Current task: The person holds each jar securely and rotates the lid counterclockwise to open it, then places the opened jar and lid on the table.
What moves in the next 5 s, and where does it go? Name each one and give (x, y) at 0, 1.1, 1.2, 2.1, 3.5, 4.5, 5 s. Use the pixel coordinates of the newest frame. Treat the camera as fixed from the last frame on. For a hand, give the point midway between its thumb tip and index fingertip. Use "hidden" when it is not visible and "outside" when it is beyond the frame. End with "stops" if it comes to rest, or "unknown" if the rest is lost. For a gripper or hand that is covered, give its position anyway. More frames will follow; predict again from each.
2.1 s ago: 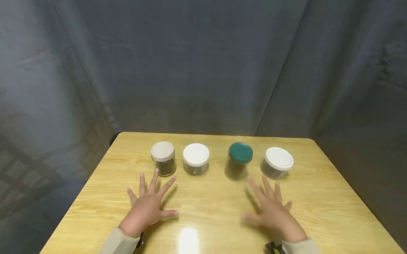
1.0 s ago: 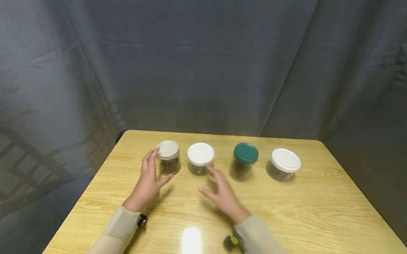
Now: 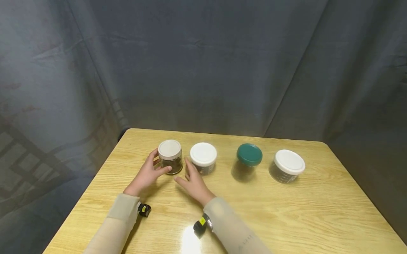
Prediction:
glass jar with dark contents: (171, 163) (171, 164) (171, 164) (173, 177) stops
beige screw lid: (170, 149) (169, 150) (169, 151) (172, 162) (175, 162) stops
left hand: (165, 158) (163, 157) (163, 158) (164, 170) (165, 159) (168, 161) (168, 160)
right hand: (182, 167) (180, 158) (180, 159) (182, 171) (185, 172) stops

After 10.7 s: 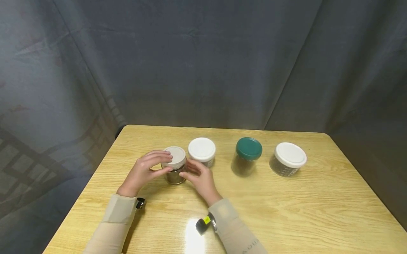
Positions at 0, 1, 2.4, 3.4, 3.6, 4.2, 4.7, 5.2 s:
glass jar with dark contents: (175, 174) (173, 164) (171, 155) stops
beige screw lid: (174, 157) (154, 147) (162, 178) stops
left hand: (173, 166) (148, 149) (158, 171) (160, 176) stops
right hand: (185, 168) (182, 164) (178, 156) stops

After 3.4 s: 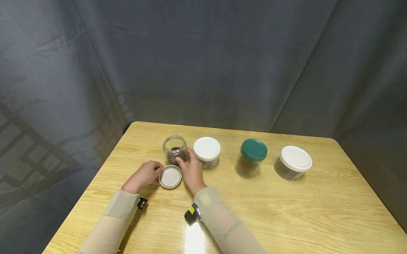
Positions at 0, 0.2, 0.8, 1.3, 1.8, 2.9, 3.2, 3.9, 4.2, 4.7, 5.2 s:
left hand: (165, 173) (164, 174) (164, 175) (164, 173) (164, 173) (188, 165) (195, 161) (200, 154) (200, 154) (201, 156) (202, 158)
right hand: (183, 153) (183, 153) (183, 153) (183, 153) (184, 155) (215, 164) (220, 160) (219, 155) (218, 155) (219, 157) (220, 160)

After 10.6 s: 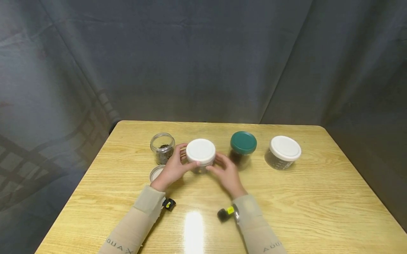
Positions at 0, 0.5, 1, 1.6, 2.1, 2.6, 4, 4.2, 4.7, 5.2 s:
clear plastic jar with dark contents: (201, 167) (201, 167) (201, 167) (202, 165) (201, 158) (201, 157) (203, 146) stops
white plastic screw lid: (200, 151) (200, 151) (201, 151) (201, 150) (197, 143) (192, 139) (188, 159) (190, 168) (198, 182) (200, 182)
left hand: (195, 154) (195, 153) (203, 163) (201, 161) (193, 151) (186, 145) (184, 150) (188, 157) (196, 170) (196, 171)
right hand: (212, 161) (212, 161) (212, 161) (212, 161) (212, 161) (212, 160) (212, 153) stops

